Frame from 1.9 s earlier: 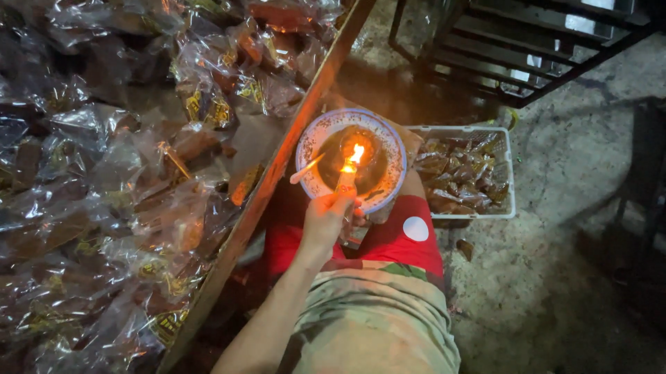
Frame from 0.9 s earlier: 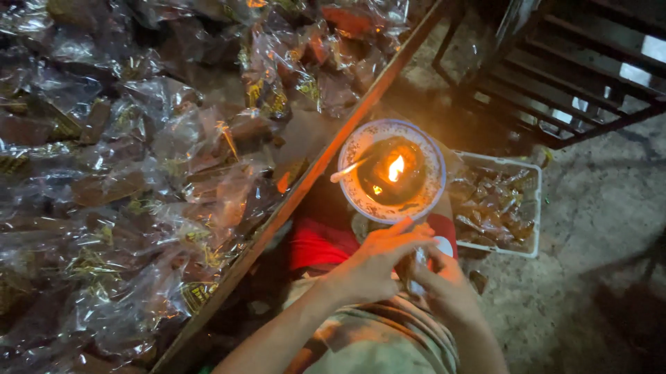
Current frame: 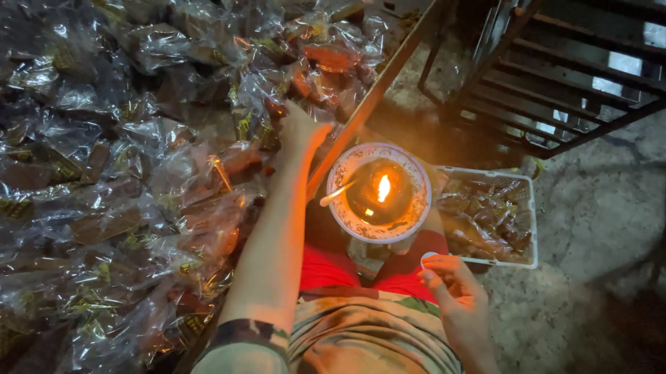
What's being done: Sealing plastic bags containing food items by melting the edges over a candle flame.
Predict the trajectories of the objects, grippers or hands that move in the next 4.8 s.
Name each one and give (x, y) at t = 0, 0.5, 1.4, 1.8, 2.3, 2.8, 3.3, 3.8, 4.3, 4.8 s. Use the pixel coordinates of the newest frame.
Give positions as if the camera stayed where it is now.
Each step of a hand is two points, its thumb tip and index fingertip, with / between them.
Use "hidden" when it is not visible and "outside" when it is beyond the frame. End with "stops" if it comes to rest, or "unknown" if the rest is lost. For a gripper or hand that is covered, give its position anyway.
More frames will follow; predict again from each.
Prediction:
clear bag of brown food: (288, 116) (290, 173) (359, 266) (373, 295) (390, 282) (397, 261) (392, 260) (442, 250) (394, 281) (384, 259)
left hand: (334, 123)/(296, 108) (310, 161)/(304, 156) (364, 271)/(374, 242) (371, 335)/(388, 280) (380, 280)/(379, 278) (383, 265)/(377, 259) (371, 244)/(364, 235) (304, 216)/(312, 213) (388, 292)/(392, 261) (376, 254)/(369, 254)
right hand: (429, 272)/(423, 269) (420, 277)/(428, 257) (380, 278)/(390, 273) (369, 341)/(361, 327) (411, 278)/(418, 289) (434, 257)/(445, 250) (410, 277)/(433, 242) (441, 283)/(431, 262) (421, 286)/(415, 271) (405, 260)/(413, 257)

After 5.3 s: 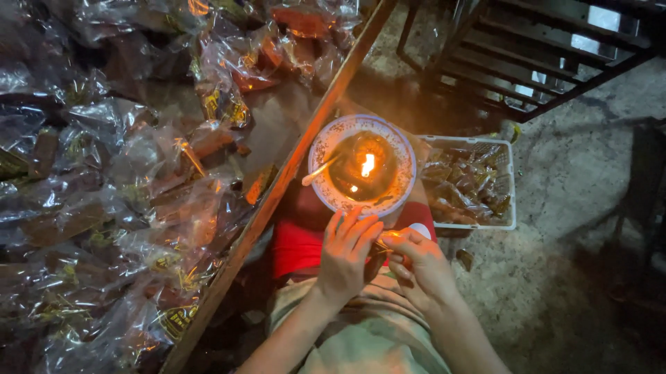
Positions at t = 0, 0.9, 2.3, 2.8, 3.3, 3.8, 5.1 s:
clear bag of brown food: (379, 249) (371, 211) hidden hidden hidden hidden hidden
clear bag of brown food: hidden hidden (238, 57) (348, 209) (389, 203) (375, 227) (370, 210)
left hand: (387, 245)/(382, 225) (384, 211)/(373, 234) (250, 57)/(254, 80) (357, 214)/(358, 183) (377, 200)/(383, 214) (381, 242)/(378, 231) (357, 198)/(349, 207)
right hand: (382, 235)/(399, 246) (376, 195)/(378, 196) (442, 224)/(450, 217) (366, 213)/(352, 226) (406, 221)/(412, 194) (419, 201)/(408, 205) (391, 207)/(395, 206)

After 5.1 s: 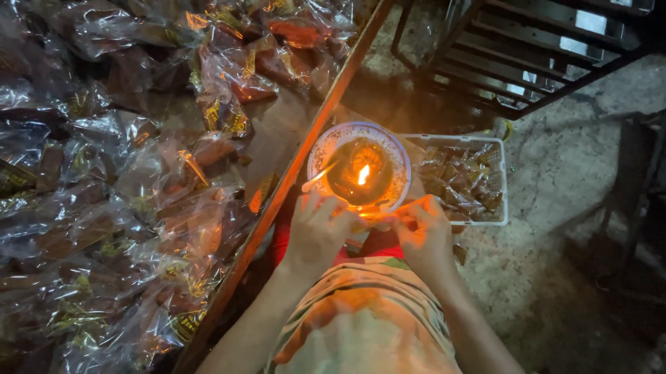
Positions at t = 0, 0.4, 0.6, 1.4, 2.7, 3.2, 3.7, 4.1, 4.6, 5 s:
clear bag of brown food: (369, 221) (369, 225) (368, 215) (387, 236) hidden hidden hidden hidden hidden hidden
clear bag of brown food with yellow label: (235, 118) (235, 118) (235, 118) (235, 118) (221, 110) (359, 228) (399, 244) (391, 251) (397, 240) (389, 236)
left hand: (358, 211)/(350, 220) (366, 226)/(360, 208) (380, 224)/(372, 217) (396, 254)/(394, 229) (243, 109)/(225, 100) (352, 234)/(354, 217) (390, 251)/(381, 250) (380, 263)/(375, 255) (385, 246)/(380, 226) (371, 235)/(369, 238)
right hand: (390, 217)/(393, 216) (387, 219)/(402, 229) (399, 219)/(417, 221) (399, 224)/(402, 234) (449, 221)/(453, 216) (368, 255)/(373, 221) (418, 251)/(425, 207) (402, 256)/(419, 225) (412, 234)/(434, 204) (397, 237)/(408, 223)

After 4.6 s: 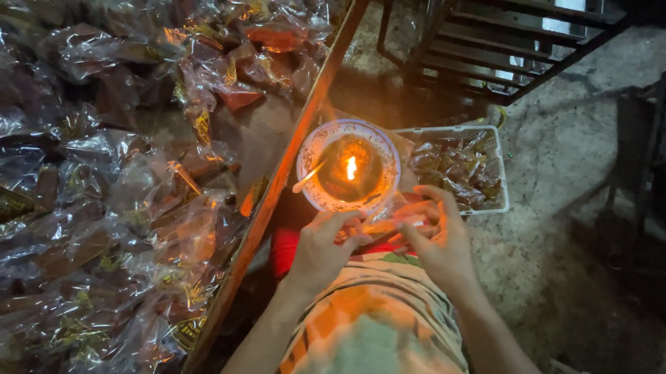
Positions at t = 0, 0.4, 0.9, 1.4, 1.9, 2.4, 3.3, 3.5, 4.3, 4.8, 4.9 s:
clear bag of brown food with yellow label: (383, 229) (374, 225) (371, 216) (367, 225) (352, 203) (362, 218) hidden hidden hidden hidden hidden
clear bag of brown food: (204, 167) (204, 167) (204, 167) (204, 167) (204, 167) (204, 167) (190, 156) (254, 198) (376, 247) (376, 234) (371, 222)
left hand: (372, 235)/(364, 216) (357, 226)/(355, 229) (350, 213)/(349, 219) (367, 232)/(360, 209) (355, 202)/(354, 222) (378, 230)/(371, 216) (198, 154)/(205, 138) (240, 207)/(271, 204) (359, 231)/(358, 235) (358, 229)/(357, 226) (354, 226)/(353, 223)
right hand: (397, 221)/(417, 190) (382, 225)/(393, 211) (403, 210)/(405, 198) (380, 218)/(389, 218) (407, 203)/(409, 195) (360, 201)/(367, 211) (446, 208)/(452, 199) (372, 264)/(383, 210) (370, 260)/(375, 221) (387, 223)/(402, 211) (391, 215)/(396, 208)

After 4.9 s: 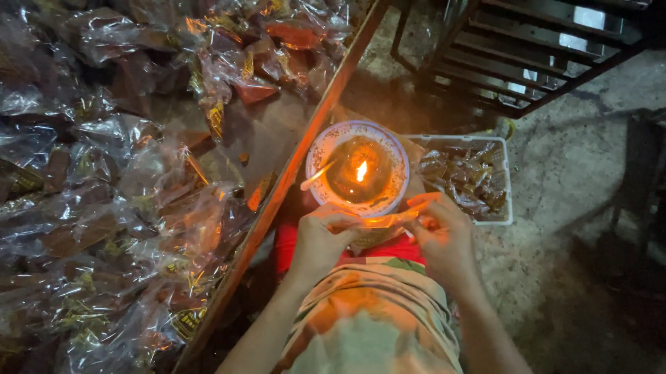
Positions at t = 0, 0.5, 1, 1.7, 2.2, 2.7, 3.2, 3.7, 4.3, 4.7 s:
clear bag of brown food: (379, 226) (369, 218) (375, 230) (368, 219) (376, 246) hidden hidden hidden hidden hidden
clear bag of brown food with yellow label: (214, 108) (214, 108) (214, 108) (214, 108) (214, 108) (203, 106) (247, 150) (352, 225) (362, 211) (380, 245)
left hand: (362, 230)/(362, 226) (354, 211)/(343, 212) (377, 232)/(369, 215) (377, 218)/(374, 224) (384, 260)/(386, 220) (231, 123)/(203, 110) (231, 145)/(250, 132) (336, 201)/(365, 192) (350, 204)/(360, 223) (373, 228)/(359, 243)
right hand: (401, 221)/(405, 215) (386, 221)/(396, 214) (391, 219)/(401, 228) (389, 208)/(391, 214) (372, 228)/(375, 229) (463, 212)/(471, 208) (405, 218)/(405, 210) (355, 228)/(362, 222) (376, 212)/(376, 207) (370, 250)/(383, 235)

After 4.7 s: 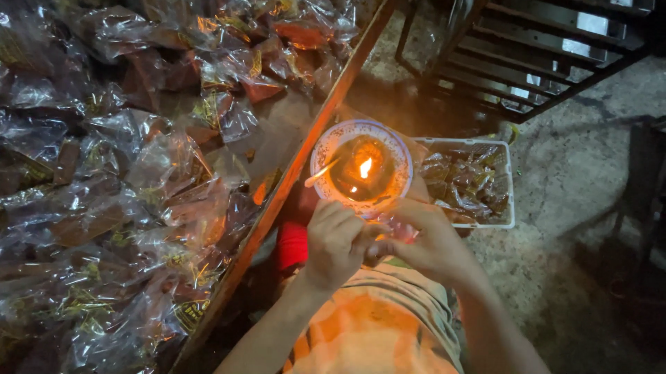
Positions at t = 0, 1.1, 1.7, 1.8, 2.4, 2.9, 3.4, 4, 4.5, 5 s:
clear bag of brown food with yellow label: (383, 237) (372, 223) (375, 223) (369, 225) (377, 217) (377, 247) (383, 254) (377, 241) (381, 220) (362, 201)
left hand: (376, 222)/(362, 237) (375, 233)/(373, 205) (380, 226)/(369, 198) (375, 222)/(363, 196) (385, 239)/(376, 210) (311, 194)/(327, 192) (377, 253)/(381, 253) (356, 233)/(366, 227) (365, 232)/(369, 209) (368, 201)/(367, 208)
right hand: (372, 243)/(385, 229) (389, 219)/(394, 223) (399, 216)/(396, 224) (385, 229)/(393, 215) (368, 235)/(391, 217) (409, 265)/(414, 271) (384, 235)/(384, 227) (398, 238)/(390, 239) (403, 215)/(407, 201) (424, 195)/(424, 186)

